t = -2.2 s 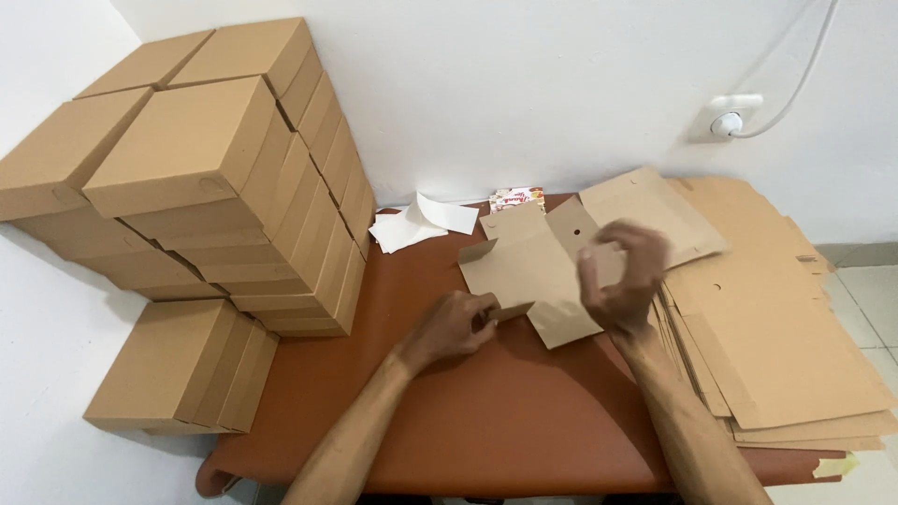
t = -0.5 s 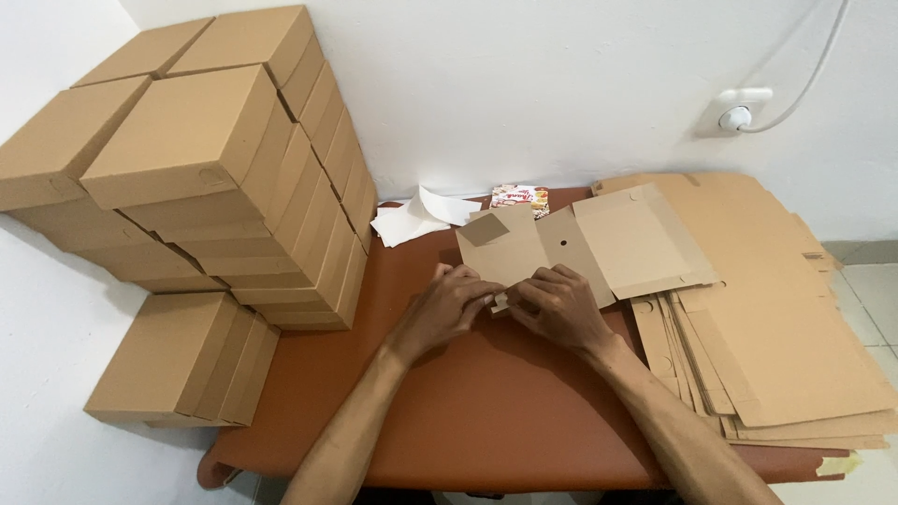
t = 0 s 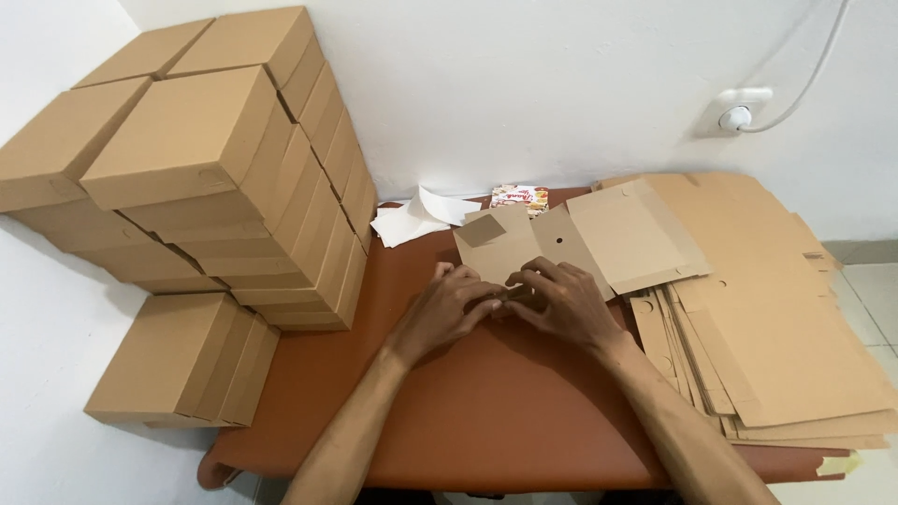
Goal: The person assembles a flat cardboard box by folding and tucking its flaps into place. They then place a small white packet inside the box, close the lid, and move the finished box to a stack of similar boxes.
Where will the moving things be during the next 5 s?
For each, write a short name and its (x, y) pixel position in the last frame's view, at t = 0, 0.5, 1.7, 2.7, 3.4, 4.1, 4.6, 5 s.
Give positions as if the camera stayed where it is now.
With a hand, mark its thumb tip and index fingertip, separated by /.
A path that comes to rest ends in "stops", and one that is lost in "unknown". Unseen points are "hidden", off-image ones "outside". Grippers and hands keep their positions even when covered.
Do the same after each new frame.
brown folding cardboard box: (564, 250) (548, 256) (527, 258) (517, 258) (516, 255) (510, 251) (512, 260) (501, 305)
left hand: (496, 305)/(499, 295) (489, 300)/(486, 296) (514, 308)/(506, 315) (511, 301)/(503, 315) (505, 300)/(499, 309) (505, 299)/(505, 277) (491, 294)/(492, 269) (425, 249)/(432, 237)
right hand: (511, 302)/(512, 285) (521, 286)/(523, 283) (521, 294)/(515, 283) (524, 287)/(500, 272) (522, 293)/(500, 277) (518, 303)/(496, 269) (517, 299)/(514, 292) (528, 308)/(527, 313)

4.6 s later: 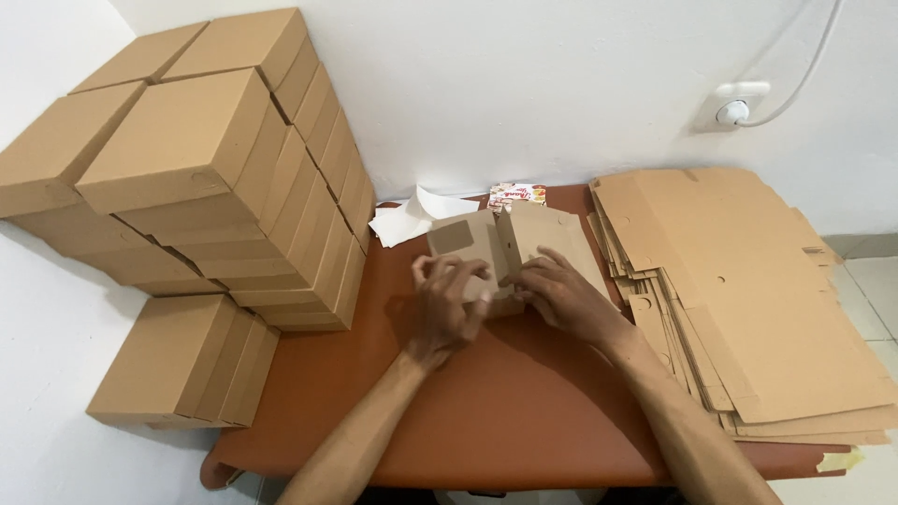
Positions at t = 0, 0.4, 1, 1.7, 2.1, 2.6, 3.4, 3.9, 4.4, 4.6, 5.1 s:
brown folding cardboard box: (509, 258) (498, 304) (489, 306) (487, 310) (483, 294) (477, 287) (467, 272) stops
left hand: (488, 292)/(489, 268) (422, 249)/(429, 236) (445, 257)/(459, 238) (460, 295)/(480, 271) (449, 303)/(477, 274) (495, 337)/(495, 320) (526, 317)/(521, 319) (526, 317)/(507, 324) (520, 310)/(505, 320) (516, 307)/(507, 313) (510, 309)/(505, 294)
right hand: (514, 297)/(511, 290) (525, 307)/(524, 312) (548, 296)/(535, 291) (531, 282)/(548, 278) (520, 317)/(524, 307) (527, 299)/(527, 297) (534, 290)/(523, 300) (522, 295)/(515, 301) (523, 295)/(514, 301) (521, 323)/(515, 299) (528, 305)/(531, 295)

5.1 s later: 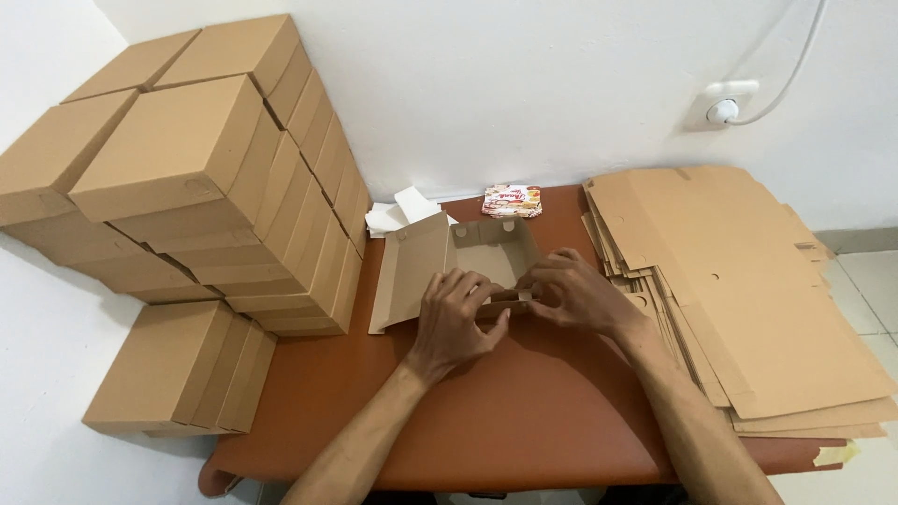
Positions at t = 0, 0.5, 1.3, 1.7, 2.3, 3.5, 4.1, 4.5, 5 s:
brown folding cardboard box: (460, 268) (458, 267) (456, 267) (476, 266) (474, 265) (482, 259) stops
left hand: (506, 310)/(500, 295) (500, 301)/(503, 300) (501, 301)/(502, 295) (460, 328)/(484, 287) (471, 307)/(454, 317) (478, 302)/(496, 293) (484, 323)/(493, 295) (477, 311)/(493, 292) (477, 311)/(495, 294)
right hand: (524, 305)/(527, 295) (527, 303)/(529, 299) (529, 297)/(525, 300) (512, 309)/(513, 289) (515, 291)/(514, 289) (504, 308)/(507, 304) (498, 310)/(507, 308) stops

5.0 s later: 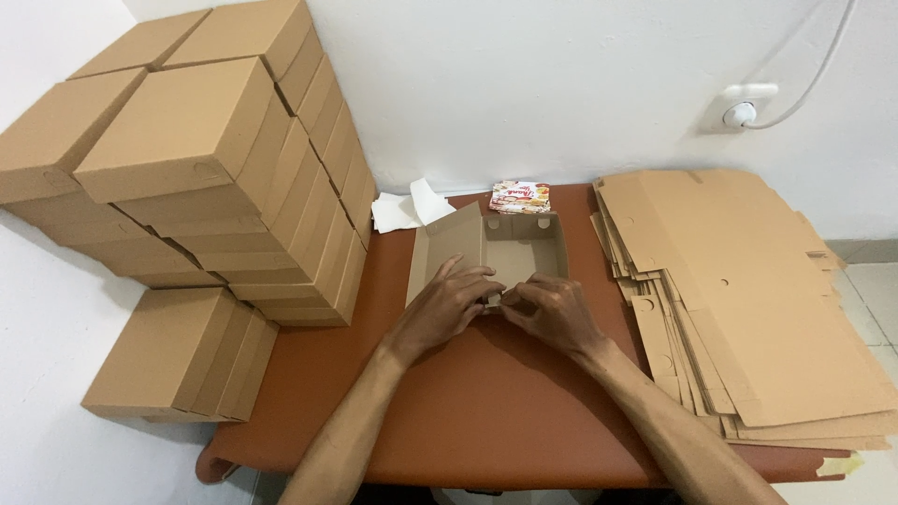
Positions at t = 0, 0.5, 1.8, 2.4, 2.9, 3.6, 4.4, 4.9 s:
brown folding cardboard box: (488, 255) (489, 253) (510, 319) (507, 340) (500, 252) (465, 246) (448, 259) (449, 259)
left hand: (483, 308)/(501, 291) (481, 298)/(499, 297) (452, 343)/(464, 348) (453, 304)/(445, 250) (432, 243)/(438, 224) (500, 292)/(510, 288) (515, 298)/(505, 303) (510, 288)/(509, 292)
right hand: (499, 305)/(512, 302) (501, 303)/(512, 303) (577, 233)/(557, 235) (548, 242)/(549, 236) (594, 250)/(572, 239) (532, 269)/(534, 260) (553, 267)/(511, 275) (541, 278)/(514, 279)

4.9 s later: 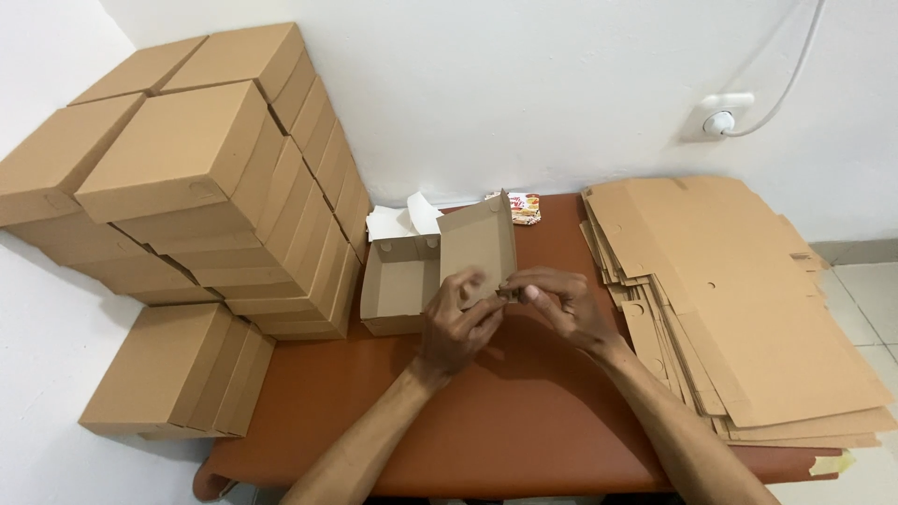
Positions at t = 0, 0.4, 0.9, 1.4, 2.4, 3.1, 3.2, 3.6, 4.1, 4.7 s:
brown folding cardboard box: (441, 269) (437, 269) (439, 270) (500, 278) (543, 253) (540, 254) stops
left hand: (500, 296)/(499, 301) (497, 295)/(493, 289) (507, 294)/(502, 291) (460, 347)/(460, 327) (475, 278)/(465, 274) (478, 287)/(490, 280) (482, 290)/(491, 282) (481, 295)/(493, 280) (481, 299)/(492, 296) (476, 299)/(480, 293)
right hand: (530, 285)/(504, 287) (511, 300)/(501, 282) (508, 292)/(501, 276) (593, 260)/(546, 249) (505, 291)/(505, 294) (501, 298)/(508, 301) (500, 297)/(504, 301) (497, 298)/(502, 303) (499, 299)/(501, 299) (493, 298)/(497, 284)

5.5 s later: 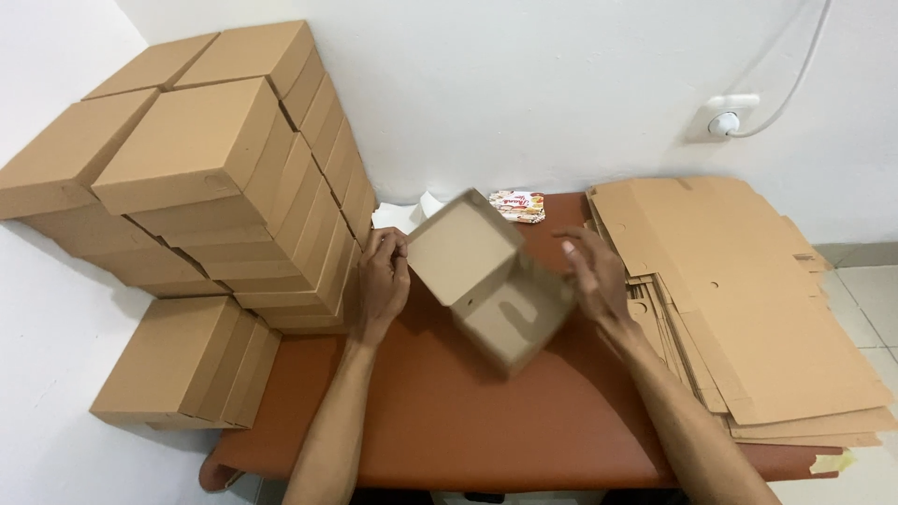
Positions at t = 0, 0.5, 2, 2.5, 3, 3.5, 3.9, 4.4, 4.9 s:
brown folding cardboard box: (491, 281) (508, 321) (514, 316) (512, 315) (510, 316) (509, 309) (516, 288) (507, 286) (516, 294)
white paper sheet: (425, 209) (425, 209) (508, 330) (526, 327) (526, 327) (526, 327) (526, 327) (526, 327) hidden
colorful thank-you card: (518, 203) (518, 203) (518, 203) (525, 202) (522, 204) (527, 250) (533, 321) (533, 321) hidden
left hand: (397, 259)/(401, 262) (419, 270)/(427, 228) (514, 324)/(534, 309) (508, 216)/(517, 197) (507, 212)/(514, 214) (517, 300)/(506, 299) (546, 400)/(561, 353) (463, 272)/(462, 256) (458, 302)/(470, 270)
right hand: (563, 247)/(548, 235) (548, 257)/(535, 245) (569, 236)/(545, 233) (561, 248)/(544, 239) (558, 249)/(542, 238) (563, 248)/(548, 227) (577, 242)/(581, 213) (561, 257)/(568, 214) (546, 304)/(552, 273)

